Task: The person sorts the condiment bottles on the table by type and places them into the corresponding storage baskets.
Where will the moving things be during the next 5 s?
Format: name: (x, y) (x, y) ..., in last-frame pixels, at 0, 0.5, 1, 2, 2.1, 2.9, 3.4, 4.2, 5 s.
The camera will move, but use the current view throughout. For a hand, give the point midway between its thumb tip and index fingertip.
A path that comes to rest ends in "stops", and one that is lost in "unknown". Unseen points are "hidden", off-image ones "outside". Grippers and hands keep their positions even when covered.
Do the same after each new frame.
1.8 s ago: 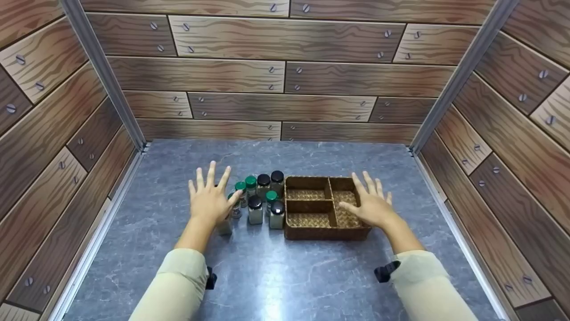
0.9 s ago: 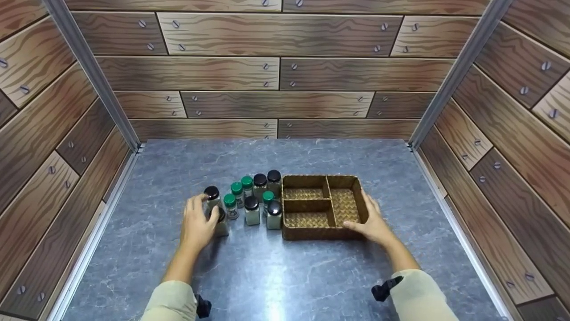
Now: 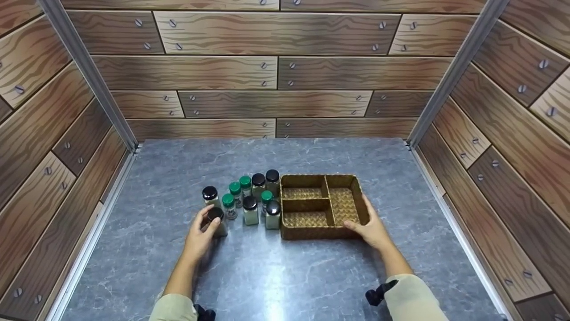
black-capped glass spice jar: (218, 222) (219, 222) (219, 223) (218, 222) (218, 221) (227, 214) (233, 210) (237, 205) (259, 197)
left hand: (227, 215) (228, 216) (230, 218) (229, 217) (229, 216) (239, 209) (245, 204) (249, 196) (270, 190)

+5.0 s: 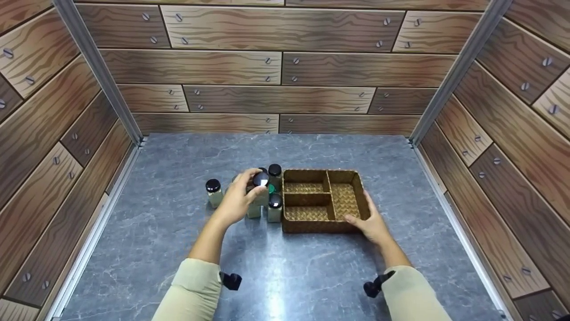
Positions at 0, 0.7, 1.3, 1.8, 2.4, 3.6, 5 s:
black-capped glass spice jar: (261, 190) (281, 190) (299, 195) (307, 204) (313, 205) (322, 205) (323, 205)
left hand: (273, 184) (292, 184) (308, 190) (317, 200) (325, 202) (333, 200) (334, 199)

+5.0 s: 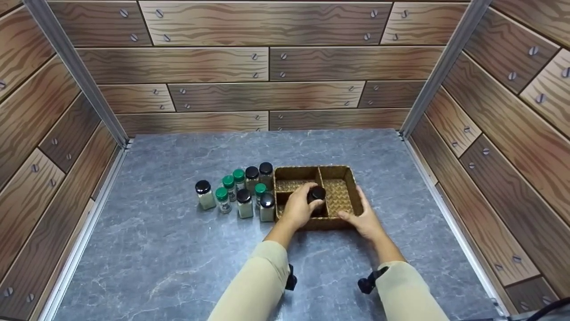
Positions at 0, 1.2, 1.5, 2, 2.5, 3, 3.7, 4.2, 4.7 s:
left hand: (327, 195) (324, 190) (320, 188) (308, 187) (295, 186) (280, 185) (259, 185) (244, 185) (229, 184)

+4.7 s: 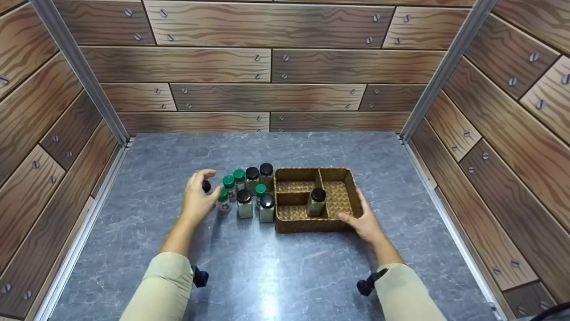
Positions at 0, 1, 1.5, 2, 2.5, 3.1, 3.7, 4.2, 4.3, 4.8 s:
left hand: (229, 184) (220, 188) (220, 188) (219, 191) (218, 193) (218, 193) (217, 193) (217, 194) (216, 195) (212, 197)

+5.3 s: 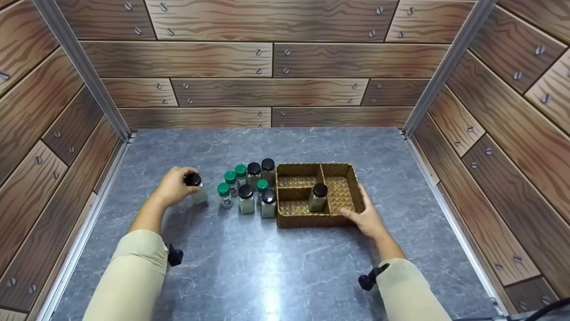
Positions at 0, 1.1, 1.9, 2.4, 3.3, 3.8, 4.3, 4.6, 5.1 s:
black-capped jar of pale seasoning: (196, 188) (203, 175) (219, 168) (234, 165) (253, 166) (264, 166) (274, 167) (278, 168) (286, 169)
left hand: (211, 185) (217, 172) (234, 164) (250, 162) (268, 163) (278, 164) (288, 164) (293, 165) (301, 168)

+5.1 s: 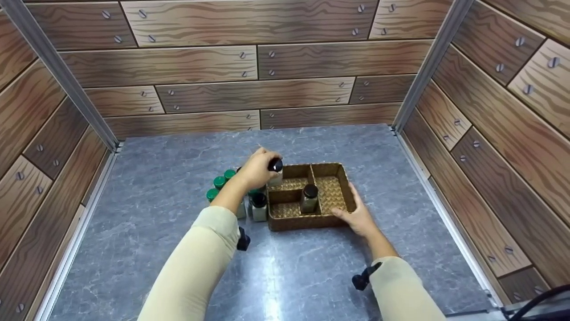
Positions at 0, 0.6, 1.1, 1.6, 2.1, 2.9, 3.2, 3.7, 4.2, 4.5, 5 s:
black-capped jar of pale seasoning: (275, 172) (283, 177) (288, 179) (296, 178) (300, 178) (304, 176) stops
left hand: (290, 170) (296, 175) (301, 179) (307, 177) (309, 175) (313, 173) (315, 171) (316, 171) (316, 171) (315, 167) (310, 164)

